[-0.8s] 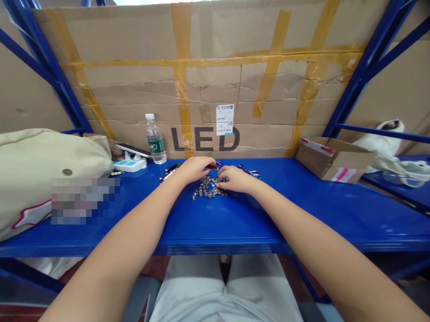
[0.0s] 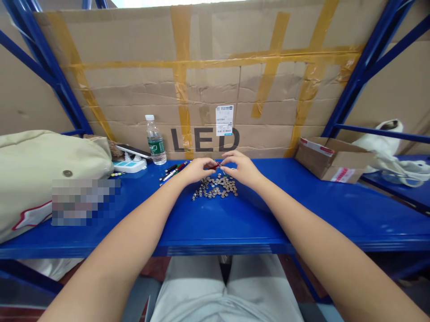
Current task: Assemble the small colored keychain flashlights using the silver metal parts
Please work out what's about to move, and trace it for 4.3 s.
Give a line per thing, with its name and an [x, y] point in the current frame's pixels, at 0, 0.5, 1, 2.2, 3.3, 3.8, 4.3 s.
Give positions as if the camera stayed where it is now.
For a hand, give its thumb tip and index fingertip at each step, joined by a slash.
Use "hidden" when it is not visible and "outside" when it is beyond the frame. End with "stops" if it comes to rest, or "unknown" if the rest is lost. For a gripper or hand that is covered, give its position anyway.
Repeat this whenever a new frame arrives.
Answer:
left hand: [215, 172]/[219, 168] [218, 171]/[220, 165] [214, 167]/[217, 163] [207, 172]/[212, 169] [211, 174]/[215, 170] stops
right hand: [223, 168]/[221, 168] [223, 164]/[220, 163] [221, 168]/[217, 166] [222, 182]/[221, 183] [225, 185]/[222, 185] [223, 170]/[223, 170] [227, 178]/[224, 179]

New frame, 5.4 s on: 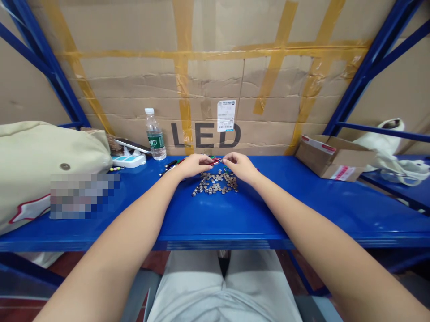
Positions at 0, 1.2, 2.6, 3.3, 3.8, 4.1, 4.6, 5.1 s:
red keychain flashlight: [209, 164] [222, 160] [223, 159] [218, 158] [218, 161] [215, 156] [220, 162] [223, 159]
red flashlight cap with clip: hidden hidden hidden [239, 170] [229, 162] [225, 161] [232, 153] [226, 153]
left hand: [213, 168]/[215, 164] [223, 161]/[226, 157] [226, 158]/[221, 168] [220, 157]/[218, 163] [226, 162]/[221, 168] [224, 158]/[220, 165] [228, 164]/[223, 171] [228, 158]/[218, 165]
right hand: [224, 160]/[224, 161] [232, 155]/[234, 161] [229, 155]/[232, 164] [240, 172]/[242, 173] [229, 162]/[229, 165] [225, 168]/[228, 166] [231, 158]/[234, 159] [229, 158]/[233, 156]

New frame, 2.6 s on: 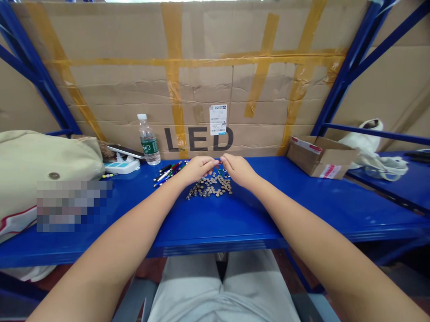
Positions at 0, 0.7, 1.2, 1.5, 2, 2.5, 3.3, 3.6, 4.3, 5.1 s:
white keychain flashlight: hidden hidden hidden hidden hidden hidden hidden [197, 165] [202, 176] [206, 175]
red flashlight cap with clip: hidden [233, 172] [222, 165] [218, 165] [225, 156] [219, 156] [214, 162] [214, 162] [214, 162] hidden
left hand: [219, 161]/[214, 172] [212, 160]/[212, 166] [219, 165]/[215, 171] [216, 162]/[213, 168] [221, 167]/[217, 174] [220, 161]/[211, 168] [205, 155]/[203, 154] [200, 171]/[194, 169] [207, 178]/[206, 176] [211, 177]/[211, 175]
right hand: [222, 158]/[225, 167] [233, 174]/[236, 175] [222, 165]/[222, 168] [218, 171]/[221, 169] [224, 161]/[227, 161] [222, 161]/[226, 159] [229, 166]/[230, 157] [228, 178]/[225, 177] [228, 187]/[228, 187] [217, 173]/[213, 170]

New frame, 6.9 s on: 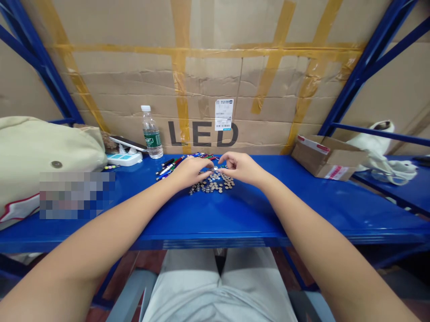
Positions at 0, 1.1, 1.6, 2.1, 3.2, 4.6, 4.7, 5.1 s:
left hand: [212, 172]/[213, 170] [212, 172]/[213, 169] [209, 169]/[211, 167] [212, 172]/[215, 169] [215, 178]/[220, 175] [221, 170]/[214, 175] [220, 170]/[212, 174] [217, 172]/[215, 176]
right hand: [221, 170]/[220, 167] [218, 169]/[216, 165] [216, 188]/[213, 191] [221, 167]/[221, 167] [224, 183]/[229, 186] [218, 173]/[224, 176] [218, 174]/[223, 177] [221, 168]/[220, 167]

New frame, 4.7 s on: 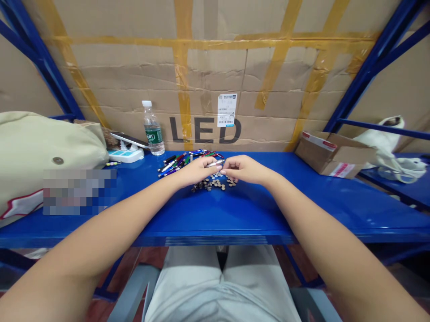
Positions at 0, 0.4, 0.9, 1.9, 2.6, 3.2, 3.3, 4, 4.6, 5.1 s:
white keychain flashlight: [215, 164] [213, 166] [216, 164] [216, 164] [221, 163] [204, 156] [204, 159] [208, 157] [209, 161] [211, 165]
white flashlight cap with clip: hidden hidden hidden hidden hidden [239, 163] [236, 163] [219, 157] [218, 163] [220, 160]
left hand: [223, 167]/[215, 171] [220, 169]/[218, 173] [218, 166]/[212, 168] [219, 167]/[211, 168] [224, 165]/[214, 167] [206, 158]/[201, 160] [208, 161]/[203, 163] [216, 157]/[214, 164] [217, 161]/[216, 166] [219, 167]/[212, 173]
right hand: [221, 171]/[226, 174] [224, 165]/[223, 164] [220, 160]/[224, 171] [220, 157]/[226, 172] [222, 152]/[227, 170] [241, 163]/[241, 163] [236, 163]/[237, 162] [221, 162]/[221, 163] [217, 169]/[221, 165] [222, 164]/[223, 170]

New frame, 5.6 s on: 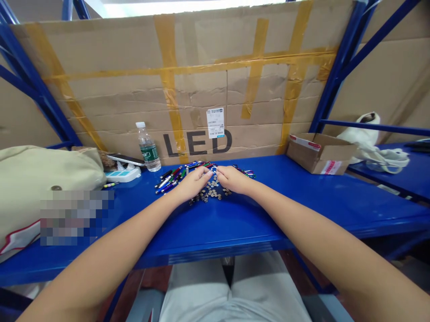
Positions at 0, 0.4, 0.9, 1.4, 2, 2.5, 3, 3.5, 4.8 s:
silver keychain flashlight: hidden hidden hidden [188, 171] [200, 173] [204, 178] [204, 181] [204, 179] [207, 177]
left hand: [213, 174]/[212, 178] [207, 173]/[207, 174] [202, 157]/[201, 157] [191, 173]/[187, 172] [196, 176]/[198, 178] [204, 182]/[208, 180] [206, 184]/[210, 182] [206, 181]/[209, 181] [206, 180]/[208, 179]
right hand: [216, 173]/[219, 180] [219, 171]/[221, 176] [231, 167]/[230, 170] [227, 172]/[228, 175] [233, 192]/[232, 190] [235, 190]/[234, 190] [227, 180]/[225, 180] [216, 175]/[216, 173] [218, 177]/[214, 175]

